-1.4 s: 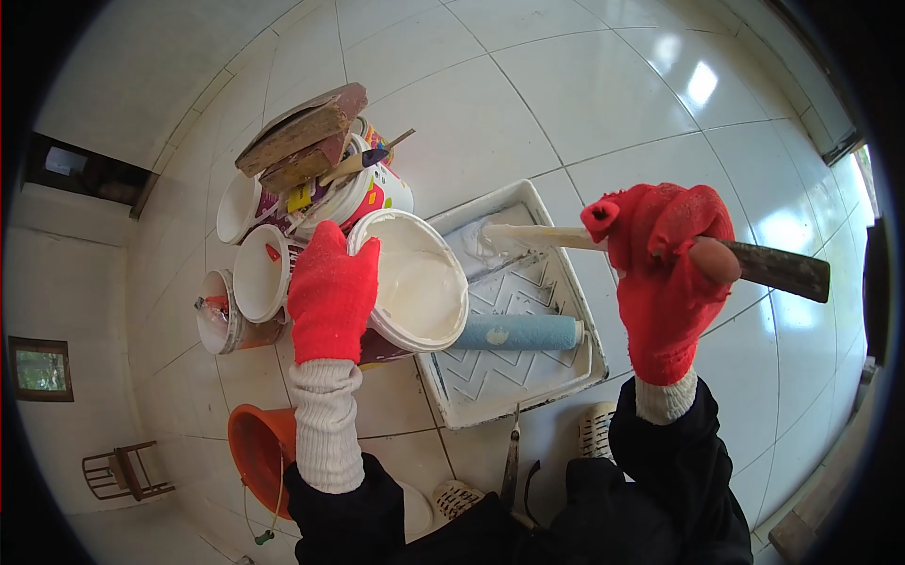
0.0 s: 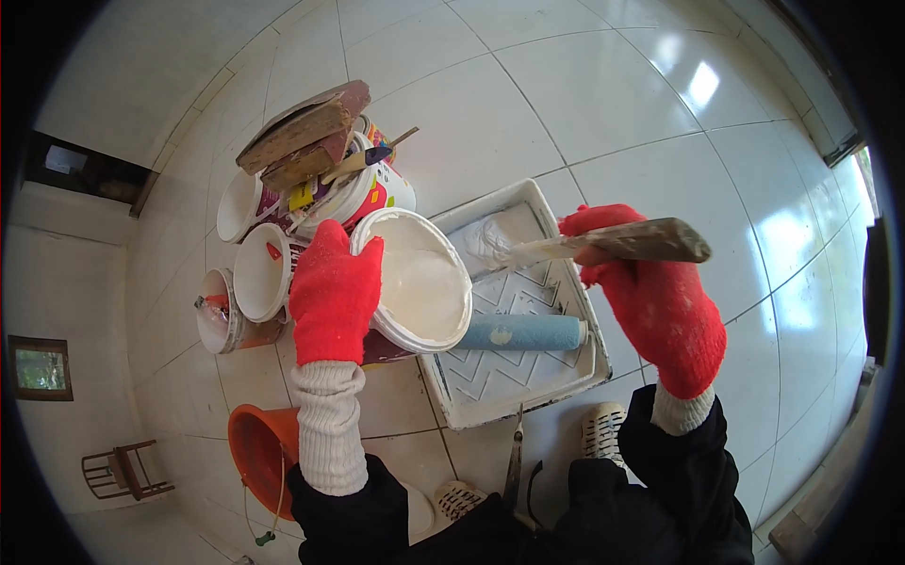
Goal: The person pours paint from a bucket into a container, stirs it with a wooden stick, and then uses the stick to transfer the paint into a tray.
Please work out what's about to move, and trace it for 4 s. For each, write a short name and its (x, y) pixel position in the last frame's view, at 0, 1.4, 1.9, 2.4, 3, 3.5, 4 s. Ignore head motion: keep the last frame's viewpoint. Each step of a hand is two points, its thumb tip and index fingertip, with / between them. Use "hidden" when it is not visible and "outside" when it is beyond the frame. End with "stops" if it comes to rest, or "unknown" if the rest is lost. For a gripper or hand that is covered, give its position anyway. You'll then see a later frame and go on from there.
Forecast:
flat wooden stirring stick: (594, 246) (647, 220) (548, 211) (507, 229) (509, 233) (530, 242) (545, 239)
right hand: (593, 253)/(572, 229) (767, 202)/(729, 177) (596, 196)/(571, 179) (532, 205)/(517, 205) (525, 199)/(505, 211) (571, 196)/(550, 203) (612, 192)/(594, 193)

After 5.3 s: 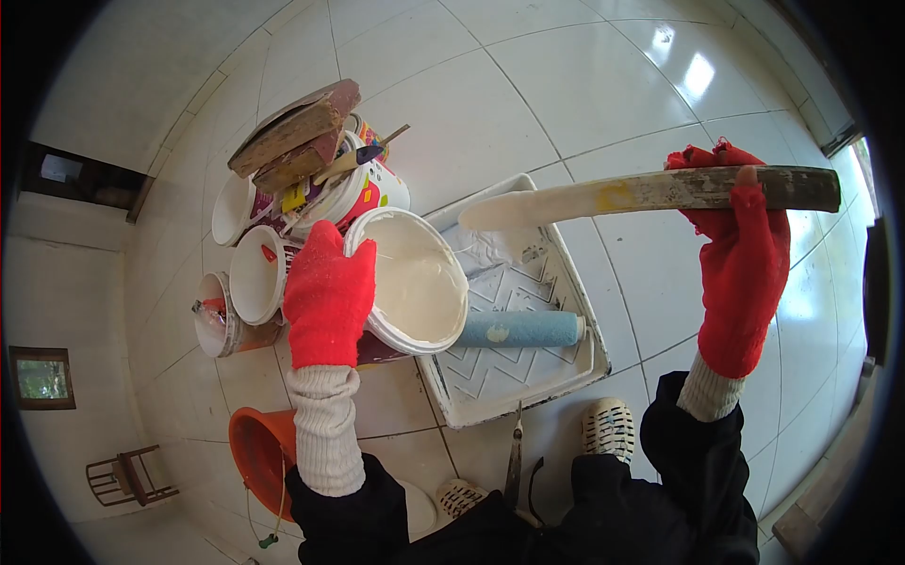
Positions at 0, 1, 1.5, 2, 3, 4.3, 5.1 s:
flat wooden stirring stick: (648, 192) (667, 243) (664, 259) (661, 268) (644, 282) (659, 234) (539, 205)
right hand: (750, 165)/(717, 143) (704, 264)/(684, 220) (696, 293)/(690, 255) (690, 301)/(686, 267) (644, 314)/(646, 281) (705, 238)/(691, 205) (567, 193)/(549, 175)

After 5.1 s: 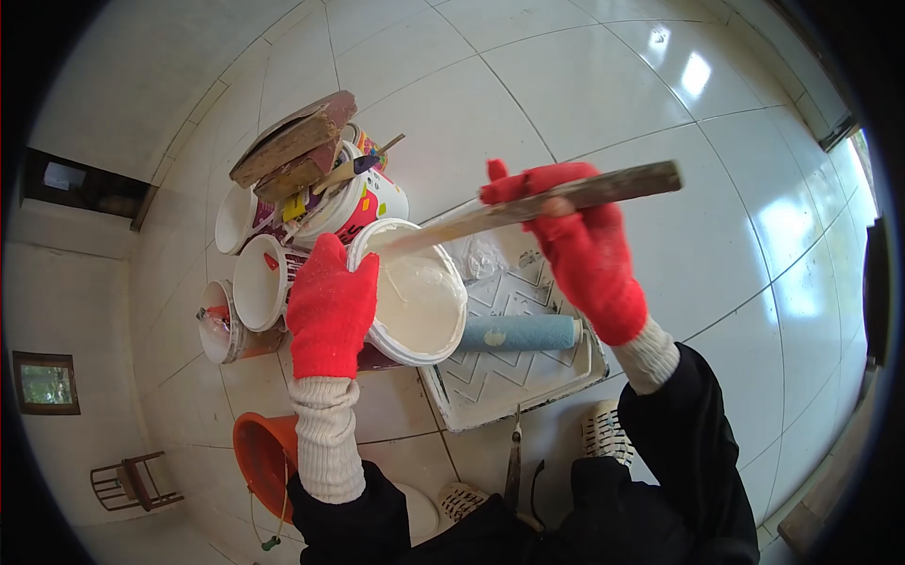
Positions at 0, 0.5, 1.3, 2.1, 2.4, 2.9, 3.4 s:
flat wooden stirring stick: (523, 210) (481, 231) (529, 240) (595, 207) (627, 213) (640, 242) (651, 262)
right hand: (550, 198)/(533, 181) (486, 214)/(471, 210) (592, 193)/(575, 191) (718, 177)/(694, 166) (734, 191)/(712, 166) (698, 251)/(690, 216) (700, 296)/(711, 246)

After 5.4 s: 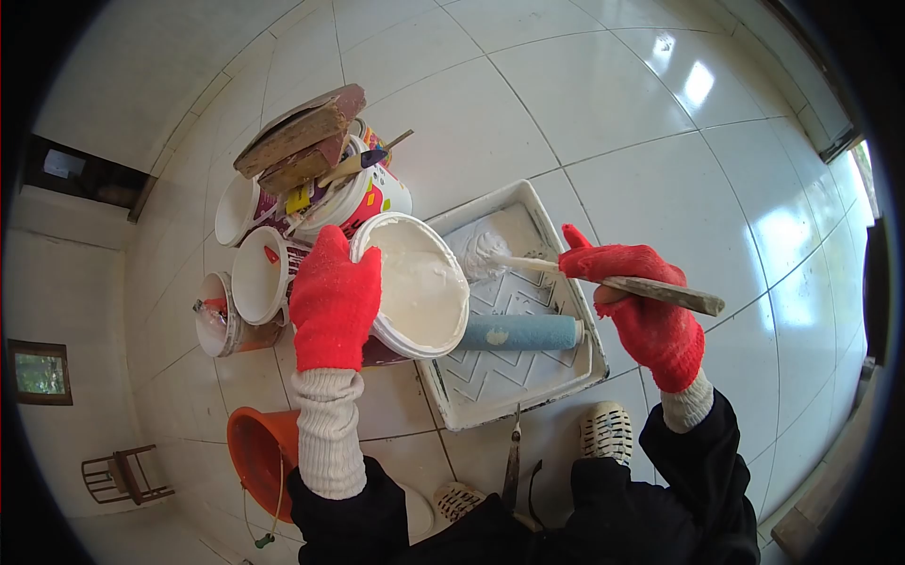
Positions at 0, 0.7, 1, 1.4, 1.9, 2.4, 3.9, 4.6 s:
flat wooden stirring stick: (601, 278) (640, 224) (582, 233) (494, 221) (483, 224) (522, 241) (603, 232) (650, 234)
right hand: (599, 289)/(595, 279) (723, 215)/(705, 192) (699, 207)/(681, 187) (496, 213)/(481, 205) (487, 197)/(476, 198) (550, 195)/(529, 215) (706, 212)/(687, 204) (718, 223)/(708, 199)

